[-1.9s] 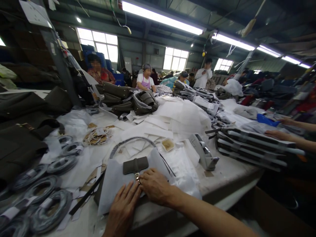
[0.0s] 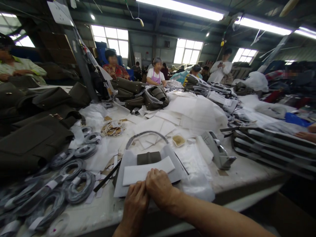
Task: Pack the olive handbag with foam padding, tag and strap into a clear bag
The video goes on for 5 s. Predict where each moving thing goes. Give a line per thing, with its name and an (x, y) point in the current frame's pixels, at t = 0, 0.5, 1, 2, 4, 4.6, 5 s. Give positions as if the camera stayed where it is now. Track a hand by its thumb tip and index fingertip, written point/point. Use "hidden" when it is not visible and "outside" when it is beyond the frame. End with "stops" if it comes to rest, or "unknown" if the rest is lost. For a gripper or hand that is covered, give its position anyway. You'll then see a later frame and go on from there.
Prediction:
white foam pad: (148, 170) (148, 172) (147, 172) (132, 175) (140, 171) (134, 173) (136, 173)
translucent wrapping strip: hidden hidden hidden hidden hidden (154, 182) (149, 172)
left hand: (147, 190)/(153, 182) (144, 181)/(151, 170) (146, 185)/(157, 174) (138, 189)/(146, 177) (150, 181)/(155, 172) (145, 182)/(151, 173) (143, 183)/(146, 170)
right hand: (149, 181)/(149, 181) (151, 186)/(150, 174) (154, 187)/(154, 184) (169, 141)/(168, 136) outside/(162, 229) (154, 170)/(149, 168) (153, 159)/(153, 161)

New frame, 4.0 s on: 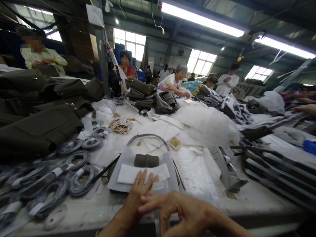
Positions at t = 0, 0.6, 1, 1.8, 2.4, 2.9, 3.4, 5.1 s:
white foam pad: (143, 174) (138, 176) (140, 176) (142, 171) (127, 164) (139, 164) (145, 165) hidden
thin translucent protective sheet: (123, 161) (123, 161) (123, 161) (123, 159) (111, 160) (120, 159) (127, 156) hidden
translucent wrapping strip: hidden (157, 189) (153, 178) (158, 161) (138, 178) (155, 177) (164, 190) hidden
left hand: (152, 188)/(159, 178) (148, 188)/(155, 179) (146, 188)/(151, 175) (154, 180)/(160, 173) (138, 184)/(141, 167) (148, 172)/(158, 163) (155, 180)/(166, 173) unknown
right hand: outside (158, 176)/(153, 173) (158, 165)/(158, 166) (163, 155)/(162, 156) (156, 151)/(154, 147) (166, 178)/(165, 181) (162, 196)/(162, 205) unknown

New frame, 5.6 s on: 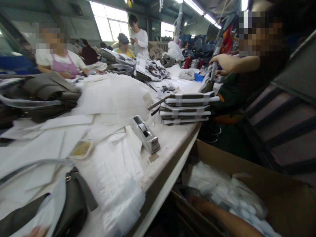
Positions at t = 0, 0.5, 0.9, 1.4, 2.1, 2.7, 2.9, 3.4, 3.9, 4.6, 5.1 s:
translucent wrapping strip: hidden (47, 224) (40, 220) (45, 233) outside outside outside outside outside outside outside
white foam tube: hidden (167, 220) outside outside outside outside outside outside outside outside outside

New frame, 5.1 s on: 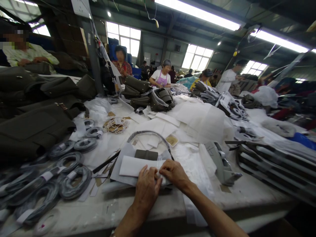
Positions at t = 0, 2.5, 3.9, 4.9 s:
white foam tube: (131, 186) (133, 185) (137, 186) (141, 185)
left hand: (158, 176)/(159, 176) (161, 187)/(164, 176) (163, 188)/(162, 177) (137, 180)/(143, 172)
right hand: (161, 170)/(160, 174) (244, 186)/(253, 190) (161, 161)/(160, 155) (148, 173)/(146, 162)

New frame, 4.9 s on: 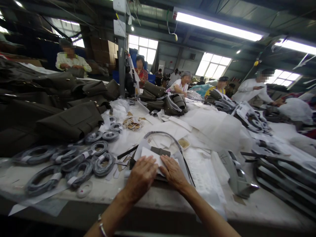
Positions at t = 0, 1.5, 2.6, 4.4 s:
olive handbag: (157, 162) (163, 166) stops
white foam pad: (153, 160) (164, 172) stops
thin translucent protective sheet: (140, 149) (144, 159) (145, 157) (147, 156)
white foam tube: (154, 177) hidden (151, 187) hidden
left hand: (154, 169)/(159, 164) (140, 181)/(152, 175) (136, 180)/(146, 177) (140, 182)/(155, 177)
right hand: (162, 167)/(160, 158) (154, 184)/(151, 168) (155, 177)/(155, 167) (154, 184)/(153, 170)

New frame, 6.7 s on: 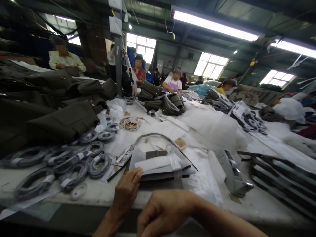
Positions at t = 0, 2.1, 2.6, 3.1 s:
olive handbag: (157, 166) hidden hidden (139, 151)
white foam pad: (157, 164) hidden hidden (131, 146)
translucent wrapping strip: (176, 166) hidden hidden (141, 151)
white foam tube: (159, 176) hidden hidden (137, 154)

